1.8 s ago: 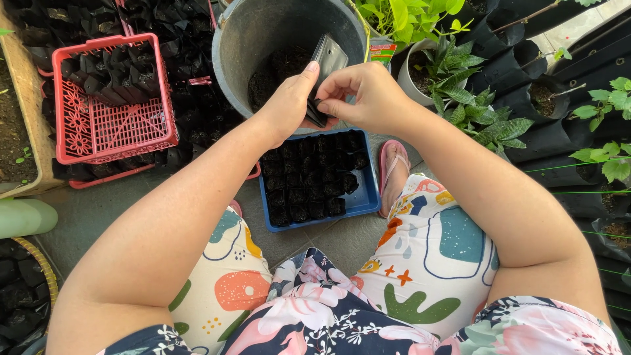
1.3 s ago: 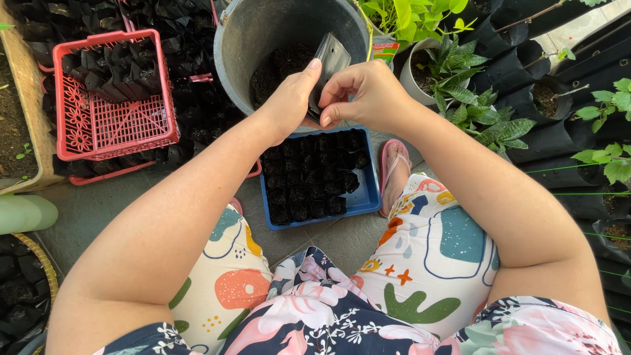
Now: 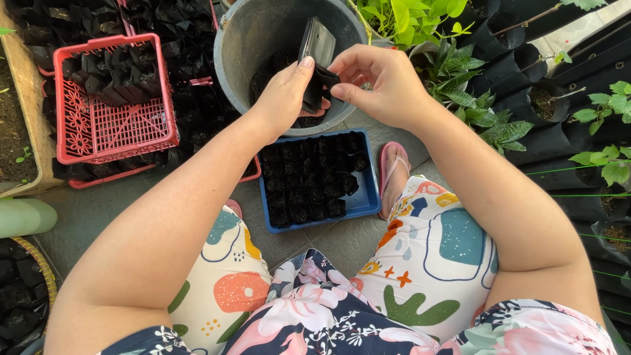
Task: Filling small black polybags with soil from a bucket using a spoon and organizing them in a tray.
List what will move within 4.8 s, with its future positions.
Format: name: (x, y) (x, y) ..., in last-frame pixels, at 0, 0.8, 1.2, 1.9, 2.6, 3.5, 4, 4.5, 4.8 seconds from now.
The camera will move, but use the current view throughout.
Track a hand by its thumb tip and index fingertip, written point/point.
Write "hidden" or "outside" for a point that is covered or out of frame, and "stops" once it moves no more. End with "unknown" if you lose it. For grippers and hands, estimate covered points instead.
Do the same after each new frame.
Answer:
stack of flat black polybags: (317, 61) (322, 67) (324, 70) (341, 91) (334, 91) (322, 76) (347, 90) (341, 78) (322, 52)
small black polybag: hidden hidden (348, 61) (377, 42) (379, 30) (346, 73) (388, 42) (412, 3) (326, 81)
left hand: (307, 58)/(327, 80) (314, 74)/(328, 88) (314, 61)/(336, 82) (333, 83)/(349, 104) (321, 92)/(341, 109) (319, 78)/(338, 83) (337, 97)/(353, 104) (335, 79)/(351, 89) (302, 53)/(339, 66)
right hand: (336, 93)/(333, 77) (339, 96)/(331, 81) (345, 61)/(351, 56) (386, 21)/(390, 20) (409, 24)/(394, 25) (345, 77)/(346, 73) (406, 18)/(409, 15) outside (325, 92)/(317, 78)

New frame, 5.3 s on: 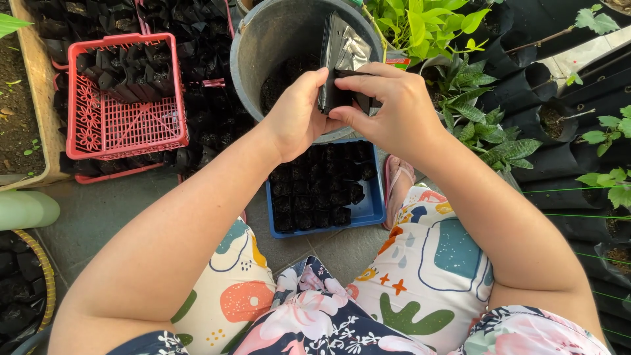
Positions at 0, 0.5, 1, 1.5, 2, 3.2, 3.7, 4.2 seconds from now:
stack of flat black polybags: (341, 57) (346, 55) (342, 54) (337, 67) (347, 78) (315, 70) (325, 69) (330, 67)
small black polybag: (353, 87) (356, 85) (361, 86) (368, 74) (378, 72) (322, 176) stops
left hand: (324, 70)/(355, 76) (328, 72)/(355, 74) (343, 78)/(361, 72) (341, 77)/(354, 83) (349, 88)/(362, 91) (301, 55)/(331, 73) (308, 60)/(337, 72) (313, 54)/(340, 68)
right hand: (338, 116)/(340, 85) (343, 110)/(344, 83) (341, 104)/(340, 85) (350, 91)/(359, 74) (372, 76)/(372, 64) (361, 149)/(355, 143) (325, 119)/(333, 93) (351, 92)/(337, 87)

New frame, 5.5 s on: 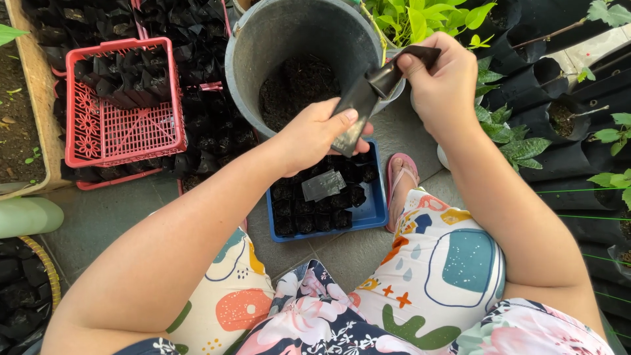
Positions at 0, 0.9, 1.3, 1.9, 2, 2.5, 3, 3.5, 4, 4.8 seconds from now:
stack of flat black polybags: (354, 113) (340, 96) (332, 83) (340, 88) (340, 88) (337, 85) (346, 101) (342, 106) (322, 100) (403, 75)
small black polybag: (402, 65) (383, 66) (346, 107) (356, 107) (356, 107) (367, 84) (392, 73) (369, 127) (320, 184) (320, 184)
left hand: (350, 115)/(364, 117) (325, 88)/(352, 102) (317, 77)/(345, 93) (332, 74)/(340, 117) (332, 71)/(338, 117) (339, 91)/(352, 109) (345, 116)/(357, 116) (336, 121)/(346, 128) (317, 99)/(330, 114) (317, 92)/(313, 116)
right hand: (404, 61)/(409, 59) (398, 71)/(392, 36) (328, 122)/(330, 103) (338, 120)/(341, 123) (336, 125)/(341, 125) (357, 101)/(361, 99) (367, 93)/(367, 85) (379, 121)/(374, 113) (341, 169)/(341, 164) (415, 75)/(413, 65)

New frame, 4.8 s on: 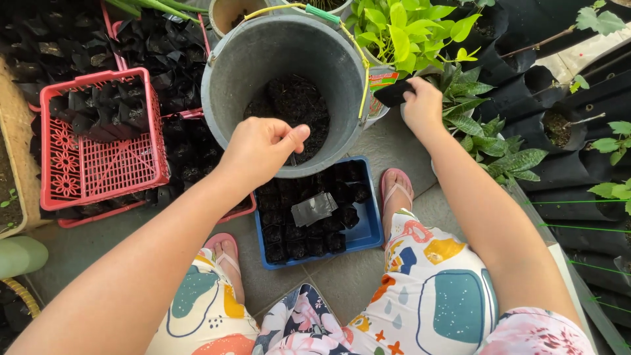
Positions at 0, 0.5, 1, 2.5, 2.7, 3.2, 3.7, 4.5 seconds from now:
small black polybag: (314, 209) (314, 209) (317, 212) (352, 182) (352, 172) (335, 149) (326, 150) (334, 152)
left hand: (300, 129)/(298, 152) (276, 145)/(297, 136) (283, 159)/(292, 153) (324, 159)/(334, 156) (330, 170)/(333, 150) (313, 142)/(309, 128) (304, 146)/(303, 127) (311, 151)/(319, 124)
right hand: (405, 93)/(402, 84) (354, 115)/(348, 104) (317, 210)/(307, 200) (362, 176)/(359, 153) (363, 166)/(362, 144) (345, 146)/(345, 134) (334, 147)/(337, 144) (338, 137)/(341, 134)

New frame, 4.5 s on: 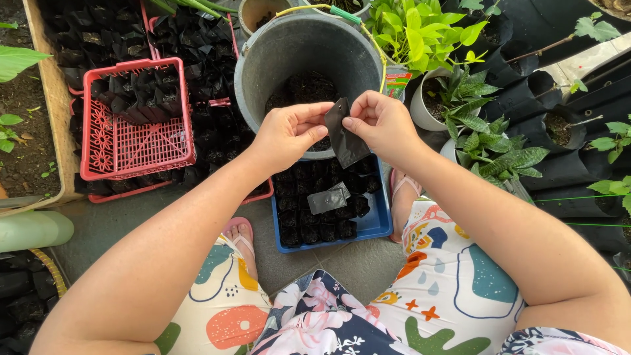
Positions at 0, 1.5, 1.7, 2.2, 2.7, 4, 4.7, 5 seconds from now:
small black polybag: (345, 134) (333, 127) (329, 126) (329, 128) (328, 118) (331, 109) (326, 114) (325, 111)
left hand: (324, 130)/(332, 105) (327, 127)/(327, 115) (322, 127)/(322, 111) (322, 139)/(330, 120) (314, 132)/(325, 110) (324, 116)/(320, 118) (316, 123)/(321, 104) (311, 124)/(319, 104)
right hand: (349, 121)/(352, 118) (339, 131)/(335, 134) (337, 131)/(337, 134) (336, 134)/(337, 136) (342, 121)/(345, 127) (346, 108)/(347, 109) (344, 112)/(348, 118) (346, 107)/(345, 104)

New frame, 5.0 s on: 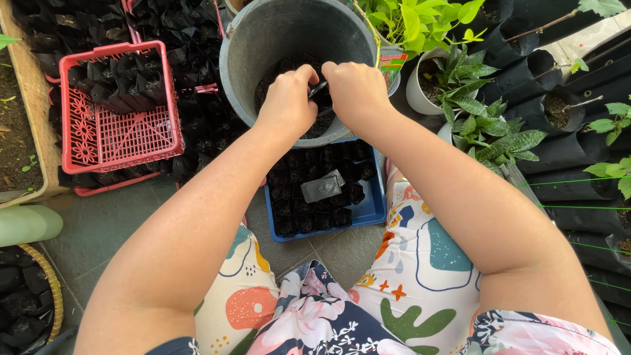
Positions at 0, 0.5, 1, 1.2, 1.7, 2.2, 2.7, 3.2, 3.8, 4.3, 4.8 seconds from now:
small black polybag: (318, 92) (312, 91) (318, 103) (317, 101) (313, 95) (317, 93) (318, 91) (309, 91) (311, 117) (321, 127) (334, 182)
left hand: (304, 106)/(312, 85) (314, 101)/(301, 70) (307, 107)/(314, 88) (301, 111)/(308, 87) (295, 104)/(306, 89) (304, 103)/(308, 85) (294, 99)/(301, 91) (288, 100)/(295, 101) (297, 113)/(305, 109) (316, 119)/(322, 110) (316, 191)/(328, 176)
right hand: (340, 88)/(338, 84) (333, 89)/(332, 88) (329, 107)/(326, 94) (331, 96)/(327, 88) (323, 95)/(318, 87) (332, 99)/(330, 92) (337, 94)/(331, 79) (323, 114)/(317, 110) (324, 152)/(324, 138) (326, 145)/(325, 142) (354, 181)/(347, 182)

